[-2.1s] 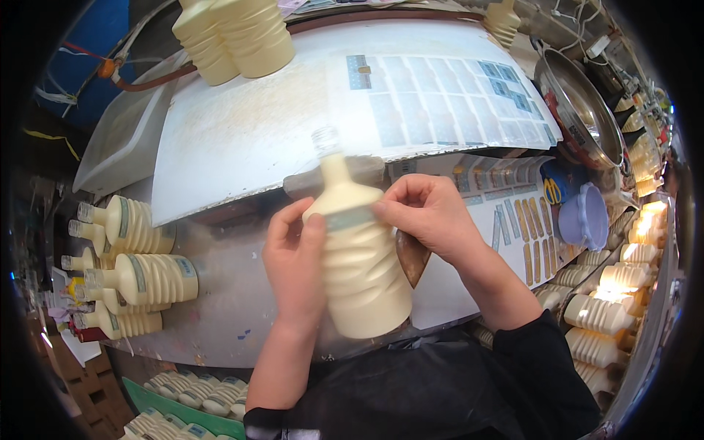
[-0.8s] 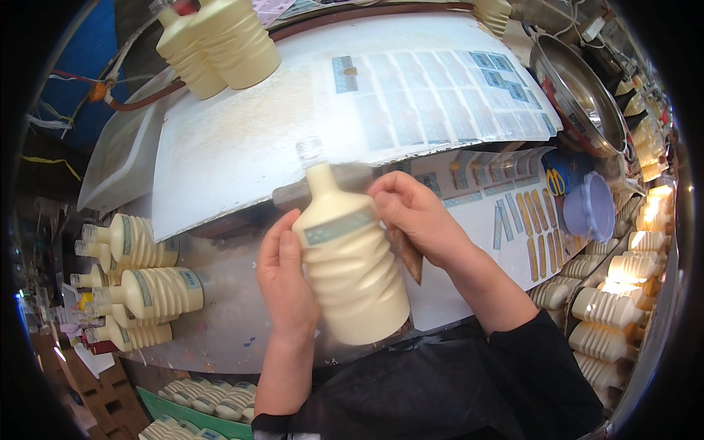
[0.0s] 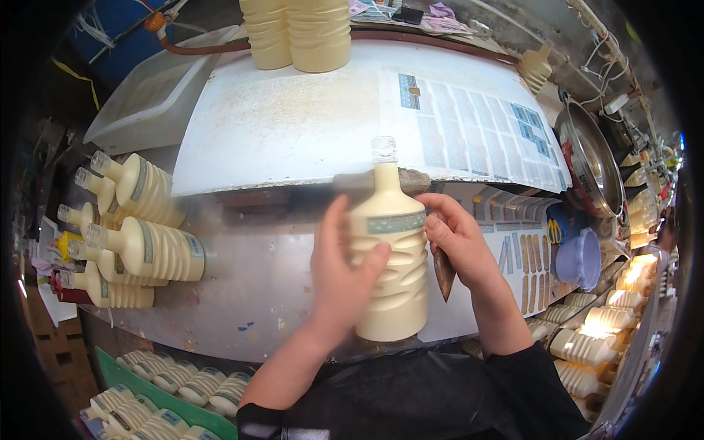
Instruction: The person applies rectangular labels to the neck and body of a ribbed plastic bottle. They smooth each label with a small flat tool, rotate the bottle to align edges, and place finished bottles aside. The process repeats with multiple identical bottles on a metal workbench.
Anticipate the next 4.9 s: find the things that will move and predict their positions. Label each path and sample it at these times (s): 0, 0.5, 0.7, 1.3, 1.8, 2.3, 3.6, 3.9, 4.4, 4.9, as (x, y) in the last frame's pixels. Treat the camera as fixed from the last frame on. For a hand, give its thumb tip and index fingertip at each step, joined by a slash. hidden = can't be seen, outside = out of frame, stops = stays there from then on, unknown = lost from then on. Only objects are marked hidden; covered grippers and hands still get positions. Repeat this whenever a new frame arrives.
flat brown scraper: (443, 271) (440, 268) (439, 268) (450, 271) (438, 299) (434, 278) (431, 273) (435, 267) (379, 165) (424, 182)
blue patterned strip label: (395, 223) (393, 225) (393, 225) (397, 225) (376, 226) (377, 226) (381, 231) (385, 225) (369, 230) (378, 228)
left hand: (381, 245)/(348, 206) (373, 228)/(358, 206) unknown
right hand: (423, 217)/(414, 204) (414, 216)/(413, 205) (413, 216)/(413, 206) (432, 220)/(409, 217) (428, 240)/(406, 216) (417, 217)/(407, 205) (407, 216)/(396, 208) (427, 209)/(407, 202) (394, 179)/(397, 144) (431, 183)/(437, 151)

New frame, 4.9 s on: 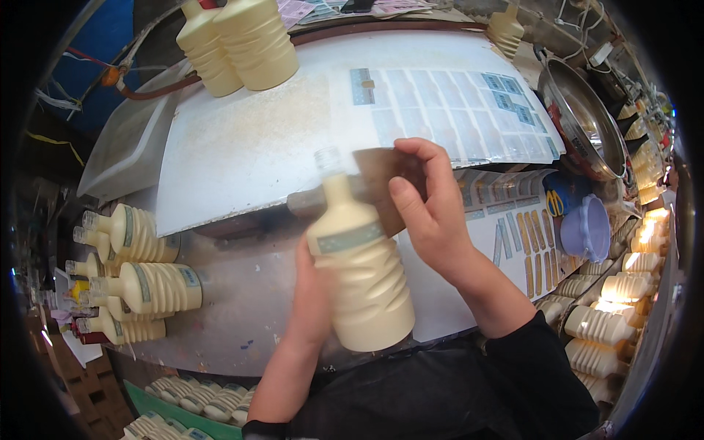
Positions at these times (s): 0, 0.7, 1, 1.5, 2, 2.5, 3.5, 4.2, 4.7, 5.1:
cream ribbed bottle: (361, 275) (363, 277) (364, 277) (366, 276) (364, 276) (364, 272) (362, 269) (368, 259) (364, 269) (356, 264)
flat brown scraper: (385, 185) (329, 187) (332, 194) (355, 192) (402, 176) (371, 190) (388, 178) (382, 178) (377, 177) (425, 158)
blue patterned strip label: (349, 238) (345, 237) (343, 237) (341, 237) (355, 235) (351, 236) (355, 230) (353, 228) (352, 226) (338, 227)
left hand: (340, 257)/(322, 224) (391, 272)/(329, 222) (392, 272)/(330, 221) (351, 234)/(324, 217) (315, 236)/(320, 219) (374, 282)/(340, 238) (371, 288)/(318, 231) (374, 274)/(331, 235) (382, 290)/(316, 228) (360, 298)/(301, 245)
right hand: (392, 185)/(394, 148) (352, 209)/(339, 167) (356, 208)/(341, 168) (372, 199)/(360, 162) (408, 185)/(410, 148) (386, 195)/(382, 154) (399, 188)/(397, 154) (301, 206)/(303, 190) (385, 188)/(385, 155) (442, 173)/(444, 134)

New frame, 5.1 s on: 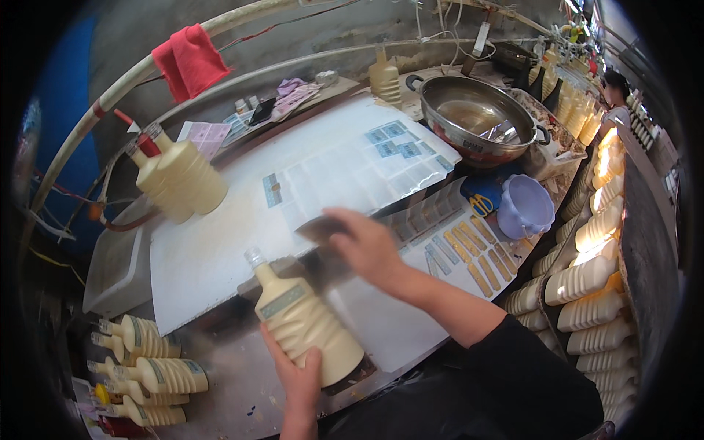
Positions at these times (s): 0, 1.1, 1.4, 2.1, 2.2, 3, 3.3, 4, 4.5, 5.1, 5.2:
flat brown scraper: (321, 231) (409, 239) (383, 369) (383, 383) (383, 385) (376, 371) stops
small blue rectangular label: hidden (381, 201) (335, 342) (331, 358) stops
left hand: (315, 349)/(262, 321) (306, 354)/(274, 336) (307, 364)/(287, 347) (308, 359)/(284, 344) (307, 361)/(282, 345) (312, 359)/(286, 343) (310, 361)/(285, 344) (322, 356)/(287, 344) stops
right hand: (337, 237)/(330, 207) (397, 213)/(393, 210) (358, 343)/(350, 336) (360, 380)/(357, 366) (351, 366)/(355, 342) (336, 354)/(348, 318) (335, 350)/(346, 320) (333, 354)/(340, 326) stops

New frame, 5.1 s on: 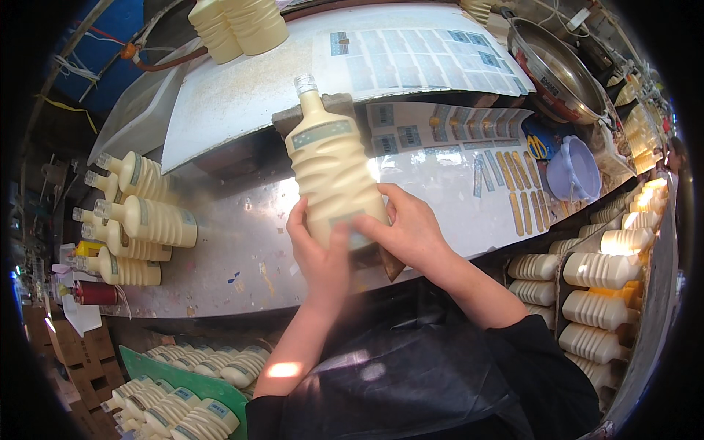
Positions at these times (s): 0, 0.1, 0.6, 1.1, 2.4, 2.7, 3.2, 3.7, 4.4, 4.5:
flat brown scraper: (392, 262) (392, 262) (407, 257) (398, 265) (400, 211) (369, 197) (379, 230) (374, 206) (352, 243) (353, 235)
left hand: (340, 220)/(304, 198) (340, 220)/(304, 198) (326, 226)/(301, 199) (341, 233)/(303, 200) (358, 237)/(305, 200) (340, 236)/(297, 207) (346, 222)/(299, 198) (327, 218)/(302, 200) (313, 232)/(312, 217) (319, 233)/(311, 216)
right hand: (356, 221)/(373, 194) (357, 220)/(372, 194) (371, 212)/(370, 192) (362, 228)/(372, 197) (392, 189)/(384, 180) (378, 222)/(372, 194) (386, 224)/(392, 203) (388, 217)/(386, 201) (355, 254)/(351, 238) (356, 249)/(354, 231)

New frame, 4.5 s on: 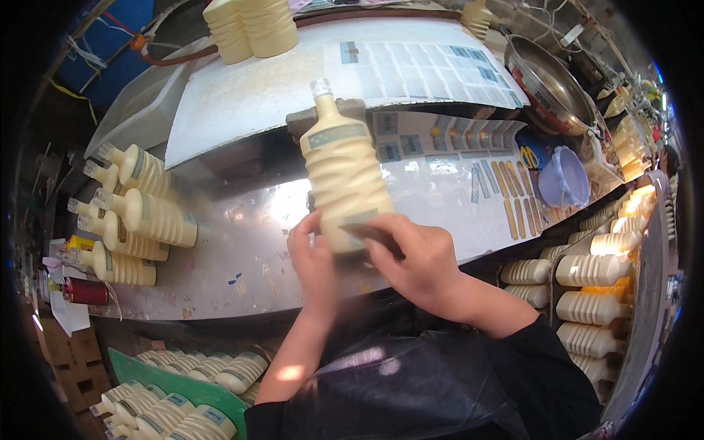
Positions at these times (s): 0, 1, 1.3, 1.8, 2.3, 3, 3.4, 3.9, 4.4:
flat brown scraper: (365, 233) (395, 216) (378, 222) (385, 250) (407, 282) (459, 271) (448, 271) (445, 276) (485, 270)
blue patterned strip label: (337, 134) (334, 136) (329, 137) (351, 126) hidden hidden hidden hidden hidden
blue patterned strip label: (475, 185) (475, 185) (475, 185) (475, 185) (475, 185) (475, 185) (459, 199) (451, 206) (456, 201)
left hand: (327, 234)/(318, 217) (361, 228)/(310, 201) (361, 246)/(311, 204) (342, 245)/(319, 205) (349, 240)/(332, 203) (358, 246)/(338, 215) (364, 254)/(354, 229) (370, 253)/(367, 231) (364, 251)/(366, 235)
right hand: (368, 247)/(367, 229) (401, 210)/(408, 191) (387, 220)/(390, 198) (389, 244)/(381, 228) (401, 226)/(389, 200) (470, 237)/(467, 215) (453, 249)/(448, 215) (445, 243)/(437, 219) (494, 243)/(494, 225)

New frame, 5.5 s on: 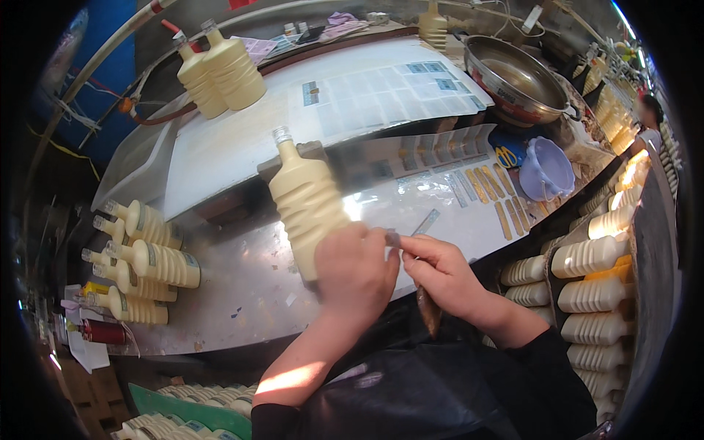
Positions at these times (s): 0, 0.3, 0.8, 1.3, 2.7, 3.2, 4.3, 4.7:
flat brown scraper: (429, 310) (402, 285) (363, 219) (350, 219) (355, 215) (349, 221) (355, 218) (360, 217)
gold strip label: (393, 239) (329, 238) (305, 182) (299, 176) (304, 174) stops
left hand: (388, 252)/(383, 236) (334, 240)/(330, 236) (287, 200)/(287, 205) (285, 200)/(281, 204) (293, 189)/(281, 184) stops
right hand: (405, 260)/(387, 241) (371, 243)/(363, 214) (328, 180)/(330, 189) (322, 178)/(327, 184) (319, 178)/(322, 174) stops

